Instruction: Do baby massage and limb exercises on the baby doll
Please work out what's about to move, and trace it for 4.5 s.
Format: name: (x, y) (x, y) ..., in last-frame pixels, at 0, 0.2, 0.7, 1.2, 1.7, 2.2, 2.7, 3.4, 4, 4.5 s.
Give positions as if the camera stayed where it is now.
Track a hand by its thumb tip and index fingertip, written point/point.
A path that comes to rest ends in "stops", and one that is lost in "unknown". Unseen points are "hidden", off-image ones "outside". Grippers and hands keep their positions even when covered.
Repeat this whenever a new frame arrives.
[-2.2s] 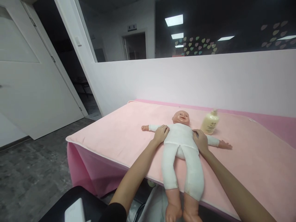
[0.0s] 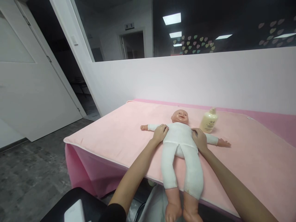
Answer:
right hand: (194, 132)/(191, 130) (194, 132)/(191, 130) (194, 132)/(191, 130) (194, 132)/(191, 130) (199, 124)/(195, 119) (212, 108)/(211, 104) (260, 107)/(264, 101) (252, 100)/(254, 93) (201, 135)/(198, 124) (196, 137)/(193, 132)

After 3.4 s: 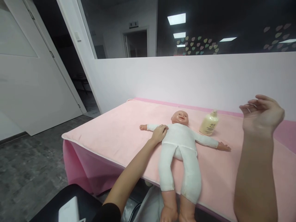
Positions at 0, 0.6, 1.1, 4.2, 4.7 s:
right hand: (256, 104)/(257, 97) (200, 137)/(198, 126) (196, 140)/(193, 134) (204, 132)/(209, 132) (205, 131)/(211, 128)

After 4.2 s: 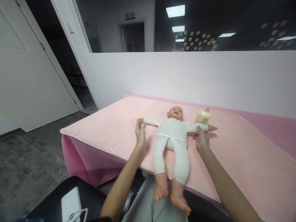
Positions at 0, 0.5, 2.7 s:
baby doll in white suit: (172, 137) (174, 137) (177, 140)

